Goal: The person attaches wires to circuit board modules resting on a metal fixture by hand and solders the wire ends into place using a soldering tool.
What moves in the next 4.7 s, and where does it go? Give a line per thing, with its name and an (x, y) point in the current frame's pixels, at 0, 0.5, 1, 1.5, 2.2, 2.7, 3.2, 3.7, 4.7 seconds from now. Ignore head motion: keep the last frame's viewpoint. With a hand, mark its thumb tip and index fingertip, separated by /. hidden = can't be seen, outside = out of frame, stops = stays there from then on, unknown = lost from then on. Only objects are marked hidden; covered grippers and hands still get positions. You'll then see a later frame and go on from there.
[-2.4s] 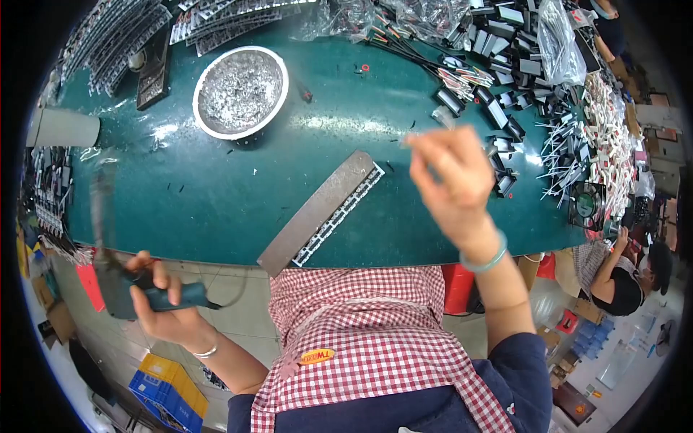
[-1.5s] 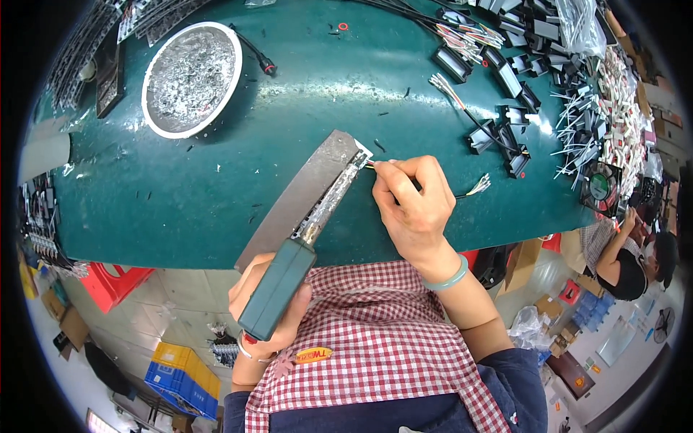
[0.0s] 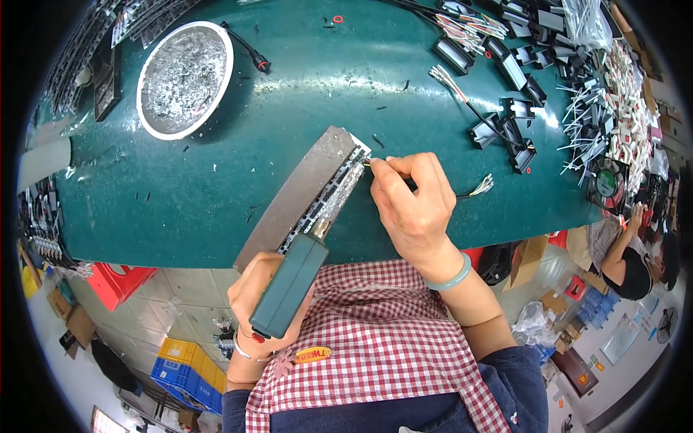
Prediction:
green soldering gun: (309, 245) (291, 258) (290, 252) (299, 248) (309, 242) (316, 243) (293, 251) (297, 246) (301, 251)
black multi-wire cable: (457, 196) (457, 197) (416, 186) (416, 183) (414, 181) (413, 180) (414, 180) (412, 181) (400, 182)
left hand: (308, 285)/(297, 269) (297, 291)/(285, 271) (300, 288)/(280, 261) (305, 286)/(287, 260) (307, 280)/(297, 261) (312, 280)/(300, 262) (298, 286)/(281, 262) (302, 282)/(286, 259) (302, 288)/(291, 273)
right hand: (379, 174)/(379, 165) (381, 173)/(379, 164) (384, 166)/(388, 160) (383, 162)/(389, 159) (383, 163)/(388, 160) (381, 163)/(387, 160) (382, 160)/(388, 159) (378, 164)/(386, 163) (372, 172)/(380, 168)

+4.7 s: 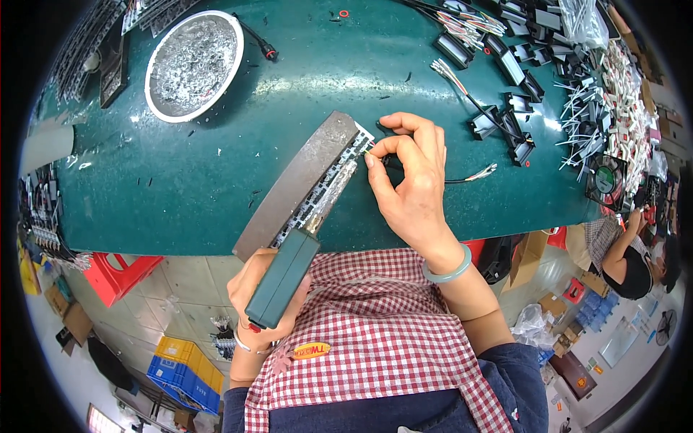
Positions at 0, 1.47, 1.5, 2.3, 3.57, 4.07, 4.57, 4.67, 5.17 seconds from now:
green soldering gun: (302, 239) (298, 235) (298, 235) (307, 231) (243, 260) (303, 225) (305, 225) (304, 225) (277, 236)
left hand: (303, 278)/(292, 261) (303, 274)/(291, 255) (302, 274)/(291, 256) (306, 270)/(297, 257) (261, 289)/(239, 268) (302, 275)/(290, 258) (301, 272)/(287, 258) (301, 272)/(287, 259) (287, 279)/(272, 266)

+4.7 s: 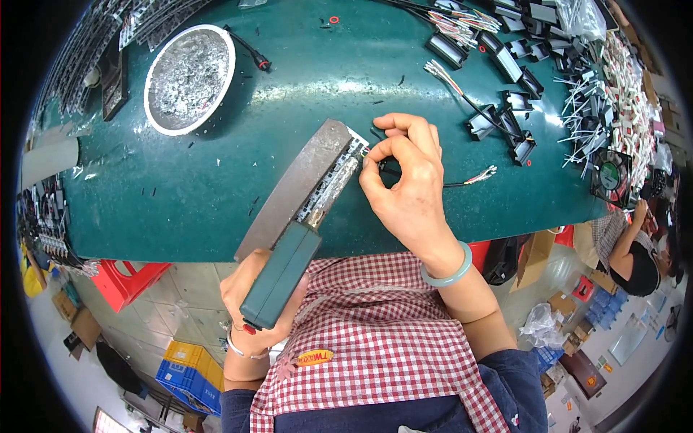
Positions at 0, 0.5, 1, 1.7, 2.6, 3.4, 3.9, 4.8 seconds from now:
green soldering gun: (303, 232) (277, 243) (126, 228) (174, 261) (169, 276) (179, 284) (178, 273) (225, 269)
black multi-wire cable: (398, 172) (396, 172) (397, 175) (434, 188) (441, 192) stops
black multi-wire cable: (474, 105) (474, 105) (474, 105) (474, 105) (496, 87) (603, 159) (549, 196) (440, 193)
left hand: (301, 277)/(287, 265) (287, 285)/(273, 272) (168, 249)/(138, 227) (207, 274)/(190, 259) (197, 280)/(184, 267) (212, 287)/(202, 274) (216, 279)/(204, 262) (255, 290)/(237, 272)
right hand: (374, 163)/(378, 162) (375, 163)/(379, 162) (375, 159)/(379, 158) (411, 175)/(421, 176) (503, 106)/(508, 101) (612, 175)/(619, 171) (583, 172)/(586, 159) (400, 175)/(398, 168)

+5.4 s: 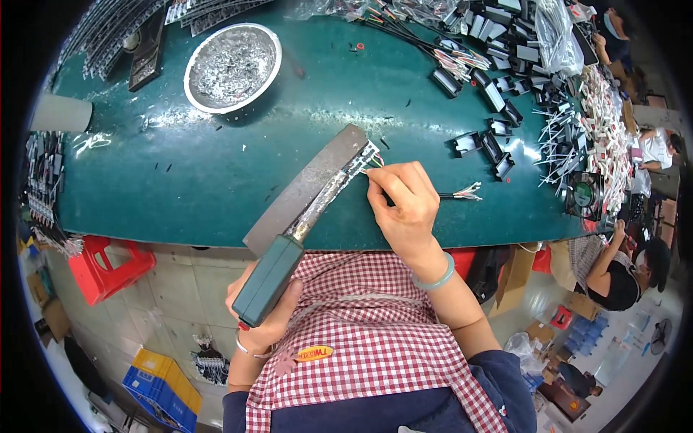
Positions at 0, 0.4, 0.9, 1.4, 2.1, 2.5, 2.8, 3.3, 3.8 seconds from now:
green soldering gun: (287, 245) (296, 241) (302, 240) (300, 244) (302, 248) (304, 247) (308, 246) (292, 261) (290, 256)

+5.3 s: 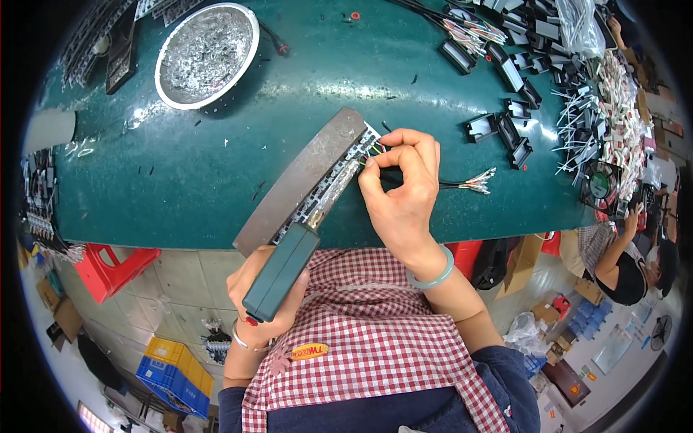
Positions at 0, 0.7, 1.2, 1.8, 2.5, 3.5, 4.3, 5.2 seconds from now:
green soldering gun: (303, 233) (280, 254) (283, 248) (285, 249) (293, 247) (192, 296) (279, 233) (289, 235)
left hand: (301, 272)/(294, 258) (289, 283)/(281, 270) (292, 281)/(279, 263) (293, 280)/(279, 262) (294, 285)/(286, 269) (229, 300)/(210, 277) (286, 276)/(273, 256) (293, 274)/(278, 255)

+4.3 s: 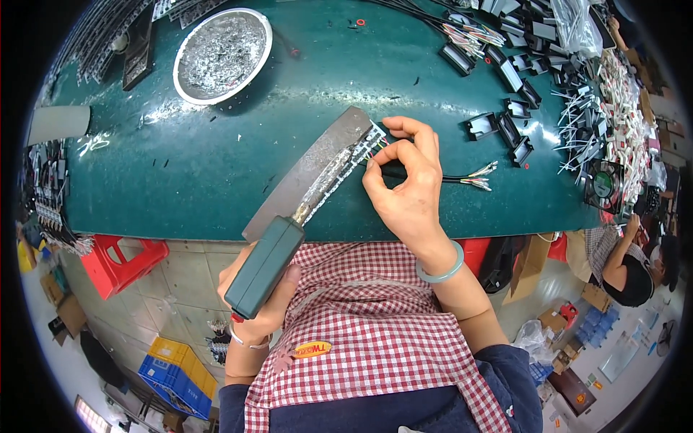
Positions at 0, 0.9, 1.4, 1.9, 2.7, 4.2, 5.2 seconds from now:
green soldering gun: (287, 227) (297, 229) (300, 229) (304, 226) (117, 193) (201, 227) (237, 227)
black multi-wire cable: (405, 176) (405, 173) (406, 172) (404, 171) (403, 179) (457, 190) (457, 190)
black multi-wire cable: hidden hidden hidden hidden hidden (407, 6) (402, 183)
left hand: (293, 269)/(281, 249) (299, 267)/(286, 248) (300, 267)/(289, 249) (301, 266)/(291, 250) (157, 219)/(133, 191) (234, 260)/(217, 236) (255, 265)/(236, 233)
right hand: (377, 164)/(381, 162) (378, 164)/(380, 161) (377, 166)/(381, 162) (377, 165)/(381, 162) (377, 164)/(382, 162) (418, 17)/(411, 8) (384, 172)/(381, 163)

